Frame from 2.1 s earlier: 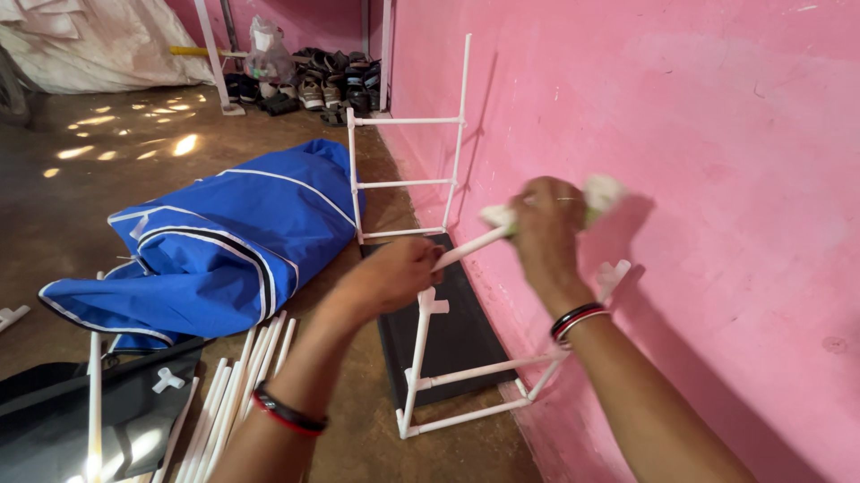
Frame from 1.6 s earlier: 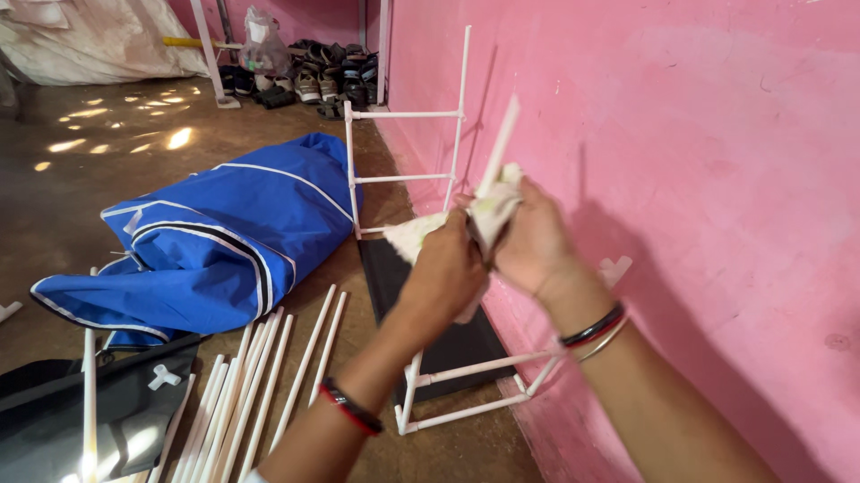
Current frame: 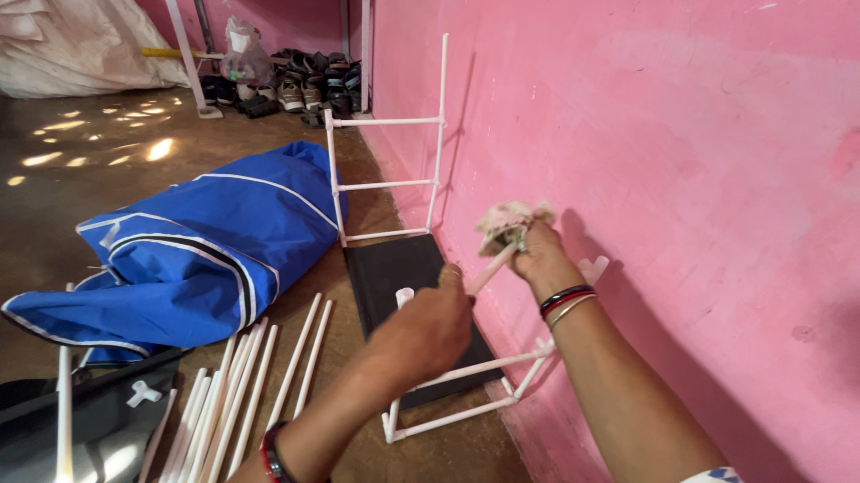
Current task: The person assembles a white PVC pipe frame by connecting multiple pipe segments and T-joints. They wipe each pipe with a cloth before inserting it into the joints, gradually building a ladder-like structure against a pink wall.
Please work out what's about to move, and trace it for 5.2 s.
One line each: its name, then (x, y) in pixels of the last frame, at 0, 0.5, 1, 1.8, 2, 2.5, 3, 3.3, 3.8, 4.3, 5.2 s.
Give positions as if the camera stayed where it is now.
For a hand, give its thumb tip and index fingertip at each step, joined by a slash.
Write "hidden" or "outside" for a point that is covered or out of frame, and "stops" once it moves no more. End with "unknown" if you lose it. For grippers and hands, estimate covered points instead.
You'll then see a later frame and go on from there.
white cloth with green stars: (511, 225) (407, 218) (515, 225) (479, 232) (433, 237) (420, 250) (473, 242) (485, 245) (455, 251) (483, 299) (504, 220)
white PVC pipe: (489, 271) (453, 196) (512, 266) (479, 266) (477, 221) (468, 231) (480, 276) (503, 274) (491, 237) (437, 246) (508, 261)
left hand: (464, 296)/(448, 287) (456, 242)/(444, 236) (496, 284)/(480, 279) (478, 276)/(464, 286) (460, 274)/(453, 241) (453, 283)/(457, 235) (483, 267)/(487, 286) (493, 320)/(483, 294) (472, 287)/(474, 273) (407, 238)/(411, 225) (493, 291)/(482, 293)
right hand: (527, 204)/(510, 204) (451, 199)/(425, 204) (522, 188)/(526, 202) (499, 189)/(502, 205) (468, 207)/(450, 221) (460, 215)/(436, 224) (489, 214)/(471, 229) (497, 217)/(484, 219) (474, 235)/(456, 248) (464, 263)/(476, 267) (527, 193)/(512, 194)

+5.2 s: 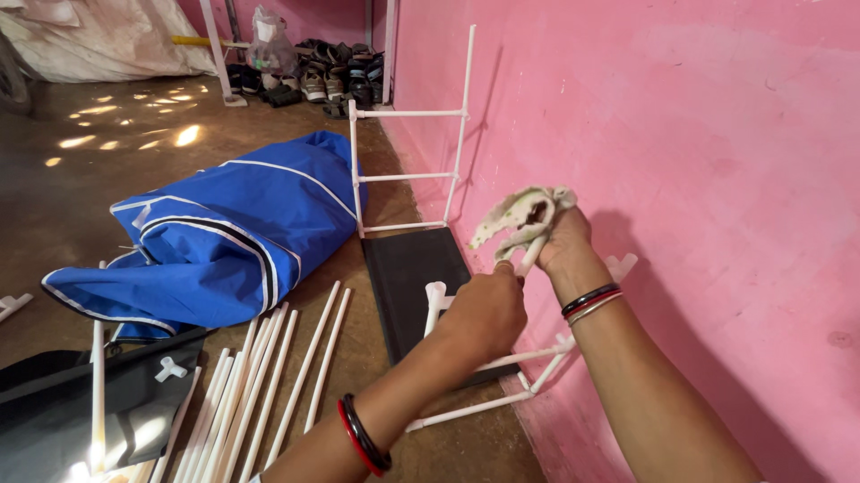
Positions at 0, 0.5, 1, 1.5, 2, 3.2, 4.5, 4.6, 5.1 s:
white cloth with green stars: (524, 219) (481, 246) (479, 255) (530, 229) (540, 226) (534, 220) (472, 237) (469, 246) (535, 265)
white PVC pipe: (528, 259) (514, 251) (517, 241) (531, 274) (539, 259) (546, 259) (522, 214) (517, 216) (462, 234)
left hand: (514, 288)/(503, 289) (505, 296)/(499, 290) (517, 273)/(517, 278) (538, 307)/(534, 311) (519, 318)/(506, 306) (538, 292)/(523, 305) (510, 275)/(506, 286) (496, 275)/(493, 275) (474, 245)/(468, 234)
right hand: (548, 192)/(533, 193) (517, 211)/(506, 216) (515, 215)/(501, 229) (564, 204)/(552, 212) (565, 199)/(566, 204) (550, 193)/(554, 202) (517, 216)/(491, 232) (503, 216)/(483, 241) (533, 201)/(529, 235)

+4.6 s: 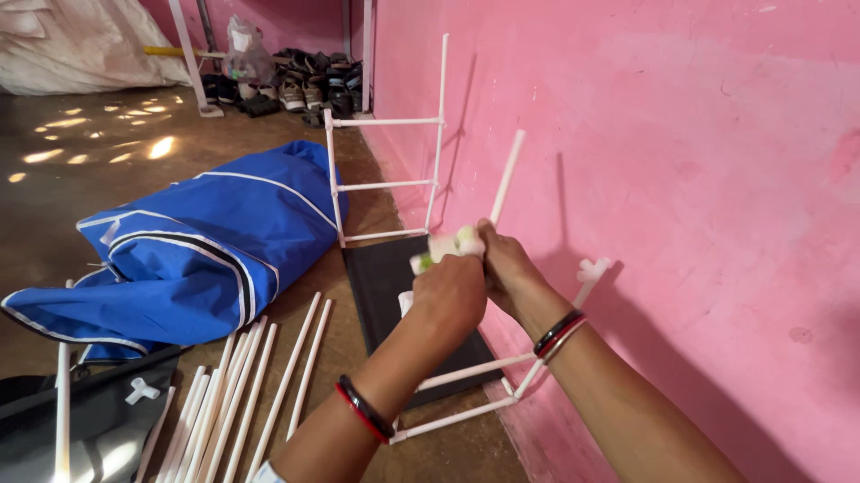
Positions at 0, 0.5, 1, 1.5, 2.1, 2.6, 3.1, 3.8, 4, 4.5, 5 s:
white cloth with green stars: (450, 248) (513, 264) (455, 239) (443, 255) (487, 318) (512, 351) (491, 374) (486, 357) (482, 355) (540, 397) (582, 344)
white PVC pipe: (494, 217) (440, 236) (489, 239) (489, 235) (503, 241) (513, 281) (496, 310) (499, 298) (500, 299) (502, 298) (480, 302)
left hand: (476, 276)/(473, 276) (451, 246)/(446, 236) (487, 279)/(478, 279) (475, 273)/(471, 282) (463, 271)/(473, 248) (428, 317)/(427, 296) (423, 315)/(424, 301) (422, 317)/(421, 304) (421, 318)/(420, 303) (488, 314)/(479, 288) (552, 296)/(556, 283)
right hand: (482, 218)/(464, 243) (508, 202)/(506, 235) (497, 213)/(472, 222) (486, 229)/(462, 239) (492, 233)/(477, 252) (515, 270)/(498, 280) (502, 302)/(491, 309) (498, 289)/(486, 296) (492, 289)/(480, 297) (524, 337)/(518, 334) (590, 297)/(583, 256)

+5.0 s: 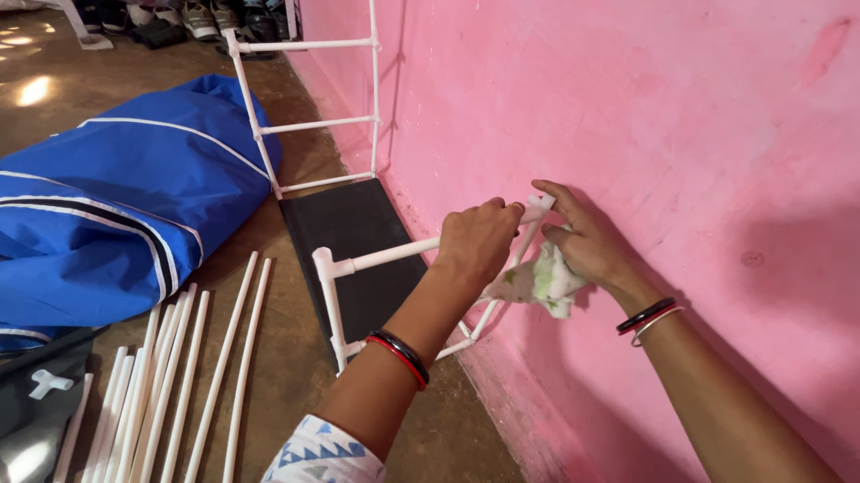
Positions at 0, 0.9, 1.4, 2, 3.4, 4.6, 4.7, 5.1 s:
white cloth with green stars: (540, 279) (537, 265) (535, 268) (537, 269) (494, 285) (492, 248) (446, 258) (174, 337)
white PVC pipe: (433, 244) (439, 238) (437, 244) (435, 245) (448, 227) (423, 232) stops
left hand: (509, 231)/(513, 218) (504, 223)/(524, 206) (502, 235)/(506, 230) (506, 232)/(509, 230) (346, 201)/(358, 217) (338, 234)/(318, 196) (281, 236)/(291, 220) (130, 327)/(132, 335)
right hand: (548, 229)/(541, 186) (545, 224)/(544, 189) (536, 219)/(543, 204) (534, 221)/(540, 207) (487, 217)/(539, 185) (495, 185)/(543, 169) (450, 178)/(462, 190) (132, 317)/(156, 285)

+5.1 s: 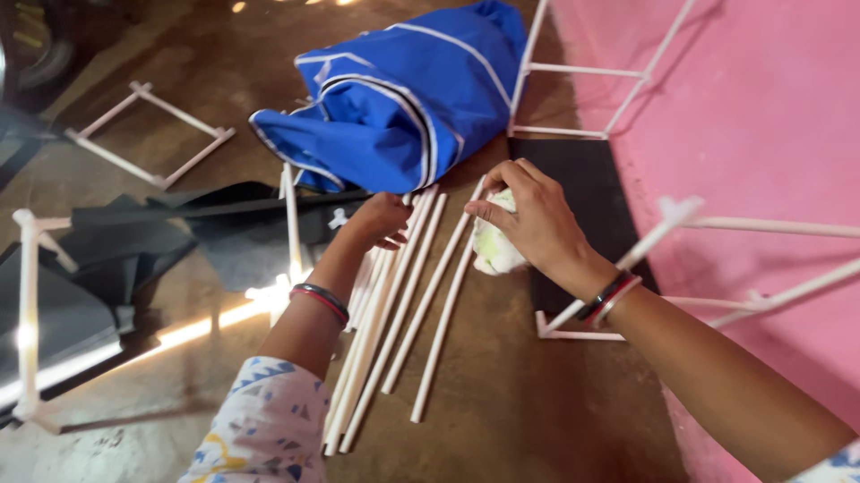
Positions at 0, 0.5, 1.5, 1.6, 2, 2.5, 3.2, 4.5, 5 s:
white cloth with green stars: (494, 239) (468, 240) (420, 237) (410, 241) (424, 241) (443, 242) (454, 243) (446, 257) (441, 259)
short white PVC pipe: hidden hidden hidden hidden hidden hidden hidden (339, 248) (353, 237)
long white PVC pipe: (292, 221) (292, 221) (292, 221) (292, 221) (292, 221) (292, 221) (292, 221) (234, 182) (272, 178)
white plastic pipe connector: (339, 219) (339, 219) (348, 220) (351, 222) (362, 232) (372, 244) (380, 241) stops
black fabric sheet: (275, 248) (275, 248) (275, 248) (275, 248) (275, 248) (275, 248) (285, 243) (260, 234) (239, 262)
left hand: (412, 209)/(408, 216) (384, 257)/(377, 248) (350, 237)/(358, 218) (354, 238)/(363, 227) (358, 235)/(352, 230) (350, 237)/(358, 221) (361, 283)/(360, 280) (239, 253)/(225, 244) (351, 254)/(351, 251)
right hand: (472, 211)/(495, 190) (464, 226)/(462, 206) (429, 194)/(428, 206) (431, 193)/(428, 212) (424, 211)/(425, 205) (448, 213)/(448, 204) (452, 214)/(450, 209) (436, 227)/(436, 225) (434, 228)/(433, 225)

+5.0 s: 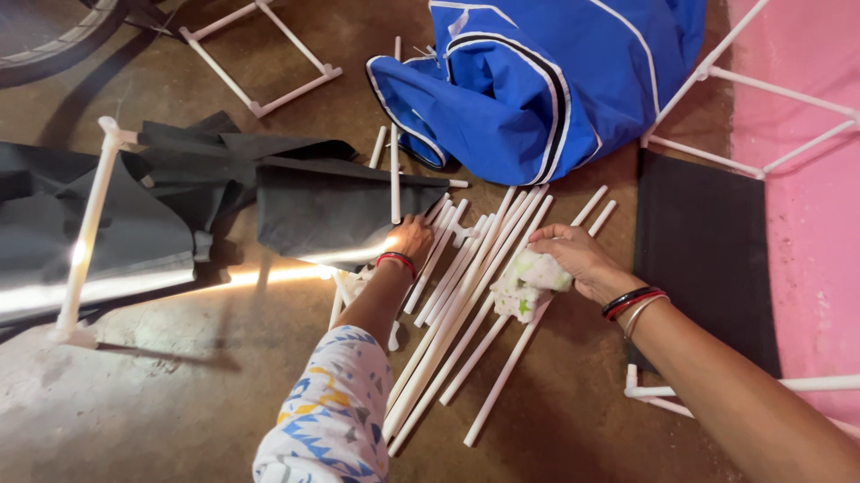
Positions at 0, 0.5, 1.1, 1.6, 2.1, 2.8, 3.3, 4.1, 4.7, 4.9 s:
white cloth with green stars: (528, 282) (526, 282) (543, 200) (655, 168) (717, 199) (667, 263) (629, 299) (545, 199) (589, 167) (560, 168)
short white PVC pipe: (430, 217) (430, 200) (569, 173) (689, 163) (730, 199) (724, 132) (580, 164) (560, 165) (578, 180) (577, 192)
left hand: (423, 235)/(423, 231) (418, 216)/(415, 216) (559, 230)/(560, 212) (675, 211)/(679, 230) (713, 238)/(713, 277) (619, 138)/(590, 162) (554, 88)/(567, 90) (506, 85)/(502, 86) (475, 78)/(504, 107) (487, 114)/(519, 140)
right hand: (532, 246)/(531, 241) (531, 245)/(529, 245) (562, 158)/(546, 171) (713, 113)/(651, 143) (800, 86)/(737, 133) (706, 139)/(665, 181) (581, 182)/(583, 230) (533, 246)/(554, 201) (602, 197)/(632, 134) (563, 229)/(594, 198)

